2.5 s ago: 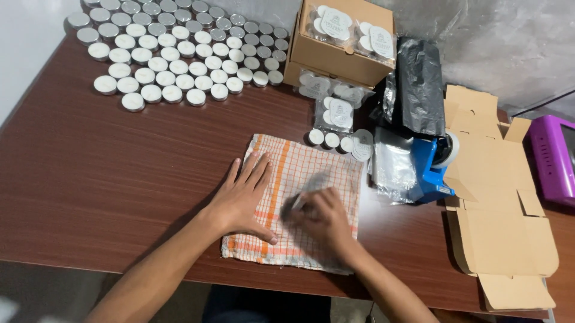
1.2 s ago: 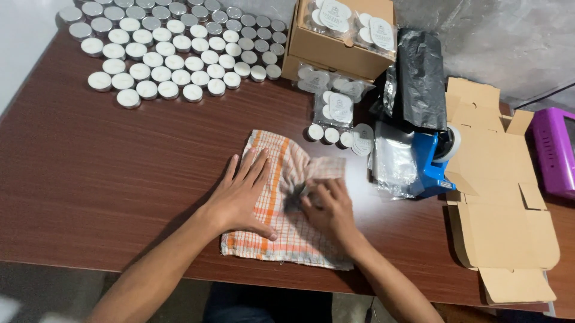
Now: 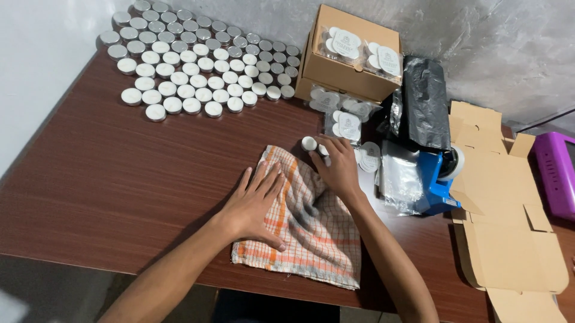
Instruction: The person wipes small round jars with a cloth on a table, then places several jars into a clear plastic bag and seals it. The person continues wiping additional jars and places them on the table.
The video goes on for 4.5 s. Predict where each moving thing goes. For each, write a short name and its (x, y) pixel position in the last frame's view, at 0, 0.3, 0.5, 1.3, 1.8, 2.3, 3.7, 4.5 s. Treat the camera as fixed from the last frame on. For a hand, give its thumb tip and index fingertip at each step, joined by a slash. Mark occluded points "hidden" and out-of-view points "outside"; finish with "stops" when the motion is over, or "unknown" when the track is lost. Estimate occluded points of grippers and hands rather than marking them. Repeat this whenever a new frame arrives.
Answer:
orange checked cloth: (298, 220) (299, 218) (312, 217) (357, 257) (404, 268) (419, 270) (420, 265) (420, 265)
clear plastic bag: hidden hidden hidden hidden hidden hidden (404, 182) (316, 203)
left hand: (286, 257)/(282, 178) (293, 258)/(287, 175) (295, 258)/(294, 181) (337, 319)/(328, 230) outside/(375, 247) outside/(397, 246) (296, 261)/(287, 214) (309, 216)/(297, 190)
right hand: (312, 152)/(315, 140) (299, 217)/(313, 179) (308, 218)/(319, 181) (351, 264)/(357, 220) (394, 279)/(405, 237) (411, 274)/(425, 235) (387, 194)/(387, 194) (337, 194)/(344, 188)

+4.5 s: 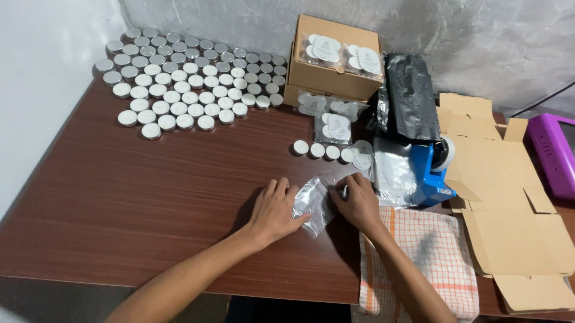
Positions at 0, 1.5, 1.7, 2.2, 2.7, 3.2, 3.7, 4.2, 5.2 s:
small round white tealight tin: (332, 153) (332, 153) (332, 153) (332, 153) (332, 153) (332, 153) (328, 149) (352, 163) (319, 189)
small round white tealight tin: (347, 155) (345, 153) (345, 154) (330, 150) (318, 173) (290, 179) (281, 170) (287, 183) (297, 202)
clear plastic bag: (314, 205) (292, 160) (289, 159) (279, 153) (294, 171) (298, 163) (288, 152) (308, 168) (312, 190)
left hand: (307, 217)/(294, 193) (281, 160)/(277, 151) (280, 159)/(276, 149) (271, 153)/(267, 144) (286, 170)/(288, 162) (288, 163)/(297, 159) (282, 160)/(288, 150) (291, 174)/(299, 166) (300, 200)/(308, 188)
right hand: (334, 193)/(340, 187) (338, 166)/(354, 150) (340, 161)/(350, 149) (326, 164)/(335, 141) (322, 180)/(314, 162) (340, 159)/(327, 153) (326, 158)/(335, 147) (344, 174)/(356, 154) (327, 200)/(329, 191)

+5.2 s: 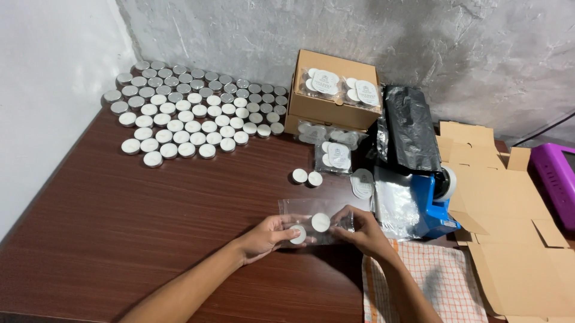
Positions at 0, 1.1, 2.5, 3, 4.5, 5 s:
small round white tealight tin: (299, 176) (299, 176) (299, 176) (299, 176) (338, 180) (322, 196)
small round white tealight tin: (314, 179) (323, 192) (324, 213) (305, 228) (297, 209) (301, 214)
small round white tealight tin: (320, 222) (258, 183) (284, 207) (285, 211) (275, 197) (278, 200)
small round white tealight tin: (297, 234) (268, 199) (288, 225) (289, 229) (281, 215) (284, 220)
clear plastic bag: (313, 223) (278, 180) (303, 211) (305, 214) (297, 196) (299, 201)
left hand: (300, 233)/(309, 221) (269, 189)/(274, 180) (290, 216)/(299, 203) (296, 220)/(303, 209) (284, 202)/(289, 195) (286, 207)/(296, 196)
right hand: (329, 234)/(331, 224) (327, 203)/(326, 192) (330, 220)/(321, 200) (339, 213)/(334, 202) (341, 193)/(340, 171) (328, 204)/(321, 186)

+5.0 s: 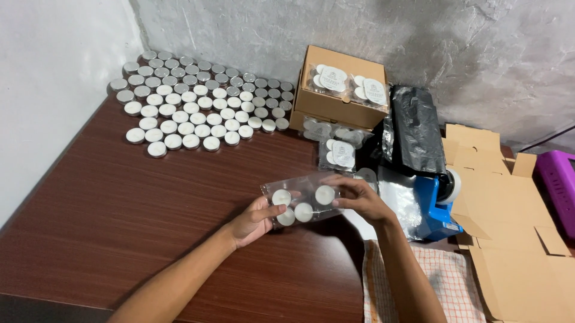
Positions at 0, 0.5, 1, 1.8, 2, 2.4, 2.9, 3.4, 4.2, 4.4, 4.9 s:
small round white tealight tin: (324, 195) (302, 202) (298, 198) (321, 223) (320, 224) (316, 215) (315, 213) (314, 215) (316, 222) stops
small round white tealight tin: (304, 212) (307, 220) (307, 214) (313, 235) (313, 236) (312, 231) (312, 229) (311, 231) (312, 236) stops
small round white tealight tin: (281, 197) (284, 204) (280, 207) (303, 218) (301, 221) (298, 214) (297, 213) (297, 213) (298, 220) stops
small round white tealight tin: (286, 217) (289, 223) (291, 220) (296, 234) (296, 236) (294, 230) (294, 229) (293, 230) (294, 236) stops
clear plastic bag: (302, 199) (303, 207) (300, 203) (309, 219) (309, 219) (305, 212) (305, 211) (305, 211) (309, 215) stops
white oval label card: hidden hidden hidden (367, 185) (367, 185) (362, 187) (360, 189) (362, 188) (360, 182) (364, 176) (329, 182)
left hand: (288, 204)/(299, 194) (292, 212)/(298, 202) (293, 209)/(300, 198) (301, 223)/(312, 209) (300, 222)/(312, 210) (297, 214)/(308, 205) (297, 213)/(307, 201) (297, 215)/(307, 203) (301, 230)/(311, 209) (299, 225)/(311, 209) (297, 220)/(307, 210)
right hand: (330, 203)/(324, 185) (317, 207)/(312, 200) (321, 211)/(320, 198) (328, 207)/(324, 202) (327, 208)/(324, 202) (366, 192)/(367, 185) (357, 206)/(361, 186) (361, 192)/(361, 188) (361, 191)/(372, 175) (364, 175)/(365, 162) (339, 180)/(335, 165)

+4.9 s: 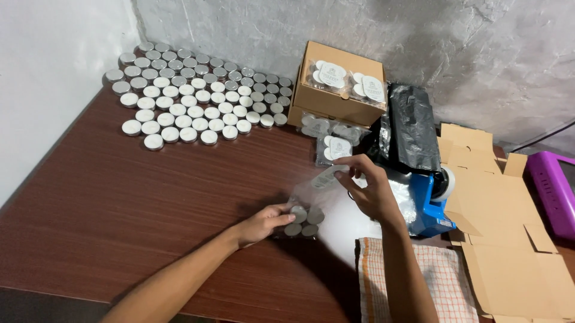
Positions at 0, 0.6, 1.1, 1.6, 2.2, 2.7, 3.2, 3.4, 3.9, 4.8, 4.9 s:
clear plastic bag: (306, 210) (305, 211) (304, 212) (305, 209) (304, 207) (306, 205) (313, 206) (313, 206) (316, 208) (319, 219) (317, 221)
white oval label card: (328, 177) (311, 209) (305, 219) (304, 219) (305, 216) (308, 212) hidden hidden hidden hidden hidden
left hand: (295, 215)/(305, 205) (297, 215)/(310, 204) (298, 214)/(311, 205) (296, 212)/(308, 203) (289, 203)/(306, 192) (295, 204)/(299, 198) (292, 204)/(295, 199) (292, 206)/(296, 200) (295, 210)/(296, 212) (306, 227)/(297, 208) (310, 236)/(310, 210)
right hand: (338, 175)/(334, 160) (322, 198)/(314, 197) (312, 208)/(312, 207) (324, 207)/(323, 204) (320, 215)/(320, 191) (326, 207)/(323, 197) (333, 206)/(331, 202) (334, 206)/(333, 202) (338, 208)/(342, 217) (326, 225)/(332, 217) (326, 226)/(333, 219)

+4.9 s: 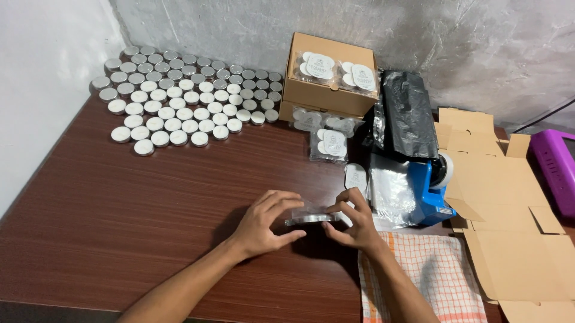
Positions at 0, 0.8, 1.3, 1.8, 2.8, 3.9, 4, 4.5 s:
left hand: (304, 233)/(302, 206) (295, 223)/(299, 215) (292, 223)/(295, 215) (290, 226)/(291, 214) (296, 222)/(297, 202) (293, 226)/(295, 218) (293, 227)/(295, 218) (293, 229)/(298, 212)
right hand: (322, 221)/(328, 214) (319, 221)/(319, 214) (320, 221)/(320, 215) (319, 219)/(321, 213) (320, 218)/(320, 204) (453, 203)/(439, 204) (452, 203)/(439, 204) (451, 218)/(440, 220)

